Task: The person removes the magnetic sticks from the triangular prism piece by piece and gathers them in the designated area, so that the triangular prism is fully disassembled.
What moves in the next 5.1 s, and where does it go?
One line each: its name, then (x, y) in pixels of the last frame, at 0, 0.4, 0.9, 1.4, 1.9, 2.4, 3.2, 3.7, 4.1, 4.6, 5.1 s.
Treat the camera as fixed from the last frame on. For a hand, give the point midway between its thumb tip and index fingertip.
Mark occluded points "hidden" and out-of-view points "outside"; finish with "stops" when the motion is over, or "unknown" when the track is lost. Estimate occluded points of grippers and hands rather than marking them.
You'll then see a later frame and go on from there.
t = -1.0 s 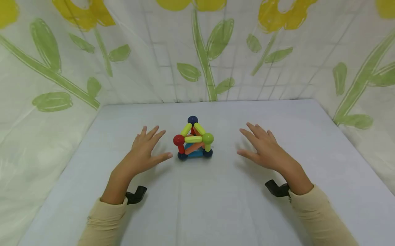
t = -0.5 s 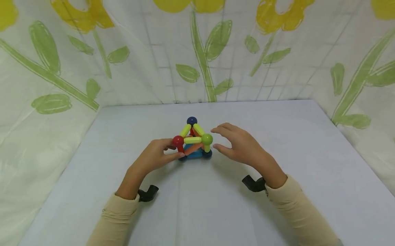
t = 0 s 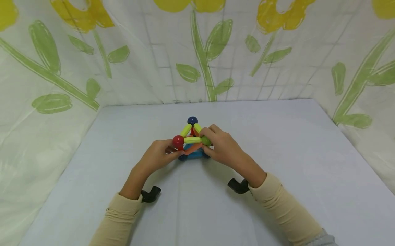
green magnetic ball: (207, 140) (207, 141) (208, 139) (219, 122) (221, 121) (220, 124) (216, 125) stops
short lime magnetic stick: (207, 148) (207, 148) (207, 148) (207, 148) (207, 148) (207, 148) (207, 148) (218, 149) (217, 153) (217, 154) (228, 134)
right hand: (199, 141) (201, 142) (202, 141) (211, 124) (215, 122) (216, 124) (205, 148) (217, 151) (216, 154) (216, 153) (228, 133)

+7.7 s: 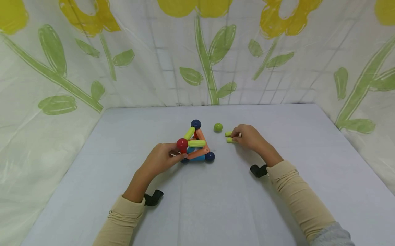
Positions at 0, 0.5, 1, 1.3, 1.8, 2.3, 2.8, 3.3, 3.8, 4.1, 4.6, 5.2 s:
short lime magnetic stick: (196, 143) (196, 143) (196, 143) (195, 148) (211, 142) (228, 146) (232, 144) stops
long orange magnetic stick: (197, 154) (197, 154) (197, 154) (197, 154) (197, 154) (197, 154) (197, 154) (197, 154) (197, 154) (198, 157) (210, 171) (224, 169)
right hand: (230, 139) (229, 137) (199, 139) (191, 149) (207, 144) (227, 146) (233, 143) (233, 142) (209, 145) (197, 159) (213, 170) (226, 169)

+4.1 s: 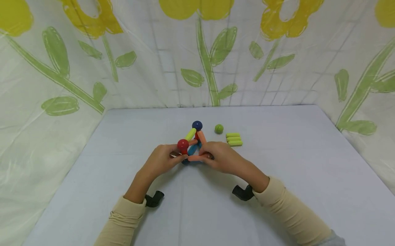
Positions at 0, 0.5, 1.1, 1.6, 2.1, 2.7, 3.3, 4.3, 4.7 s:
long orange magnetic stick: (199, 158) (211, 172) (225, 170) (238, 164) (257, 145) (253, 134) stops
long orange magnetic stick: (202, 138) (202, 138) (202, 138) (202, 138) (202, 138) (202, 138) (202, 138) (205, 141) (211, 137)
right hand: (198, 159) (214, 170) (227, 170) (240, 164) (259, 145) (255, 134) (215, 131) (201, 130) (208, 126)

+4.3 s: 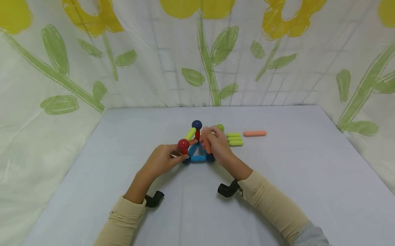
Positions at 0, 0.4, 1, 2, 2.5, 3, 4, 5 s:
long orange magnetic stick: (206, 141) (212, 137) (229, 132) (253, 144) (252, 141) (254, 140) (260, 137) (260, 137)
short lime magnetic stick: (191, 134) (191, 134) (191, 134) (191, 134) (191, 134) (191, 134) (193, 128) (227, 144)
right hand: (202, 130) (209, 126) (223, 129) (248, 143) (248, 140) (233, 132) (187, 132) (224, 146)

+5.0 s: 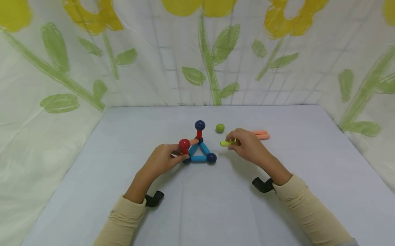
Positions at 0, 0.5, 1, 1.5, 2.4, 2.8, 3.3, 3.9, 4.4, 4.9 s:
short lime magnetic stick: (228, 143) (236, 152) (236, 148) stops
dark blue magnetic ball: (200, 125) (200, 125) (200, 125) (200, 125) (221, 120) (231, 122) (229, 126) stops
short red magnetic stick: (199, 135) (199, 135) (199, 135) (199, 135) (199, 135) (199, 135) (199, 135) (199, 135) (210, 140) (214, 143)
right hand: (225, 145) (236, 151) (236, 147) (203, 129) (216, 120) (225, 122) (225, 124) (204, 126) (206, 140) (212, 144)

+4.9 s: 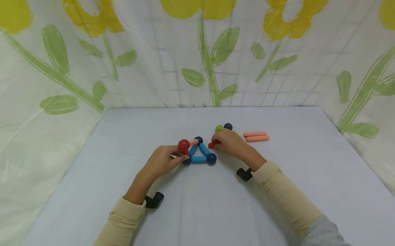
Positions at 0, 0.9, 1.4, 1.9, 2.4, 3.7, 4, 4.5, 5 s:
short red magnetic stick: (214, 144) (236, 154) (237, 153) stops
red magnetic ball: (184, 146) (184, 146) (184, 146) (184, 145) (187, 141) (237, 127) stops
long orange magnetic stick: (193, 142) (193, 142) (193, 142) (193, 142) (193, 142) (193, 142) (193, 142) (194, 145) (196, 133)
right hand: (211, 145) (236, 155) (224, 151) (183, 148) (182, 143) (232, 126) (230, 124) (194, 142) (193, 139)

